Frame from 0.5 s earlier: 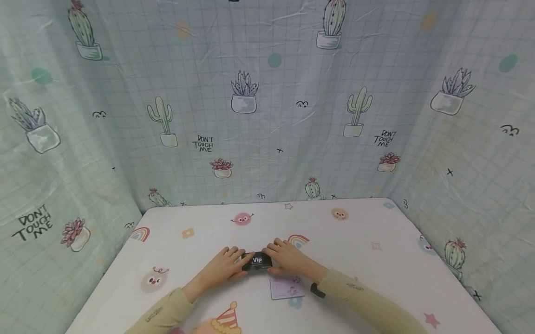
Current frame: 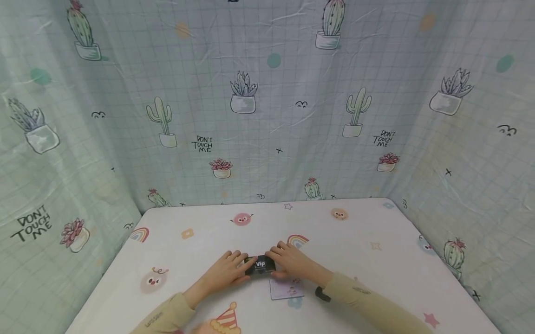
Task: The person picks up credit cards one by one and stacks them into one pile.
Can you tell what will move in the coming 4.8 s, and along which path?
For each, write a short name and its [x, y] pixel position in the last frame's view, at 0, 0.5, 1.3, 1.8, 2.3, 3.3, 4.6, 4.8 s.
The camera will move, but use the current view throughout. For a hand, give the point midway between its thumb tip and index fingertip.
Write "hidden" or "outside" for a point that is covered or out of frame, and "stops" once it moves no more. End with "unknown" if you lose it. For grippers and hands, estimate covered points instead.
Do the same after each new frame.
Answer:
black VIP card: [260, 265] [264, 269] [272, 273] [277, 274] [281, 277] [286, 284] stops
left hand: [251, 270] [255, 273] [262, 278] [267, 280] [271, 280] [276, 289] stops
right hand: [266, 266] [270, 270] [278, 273] [284, 274] [289, 277] [294, 284] stops

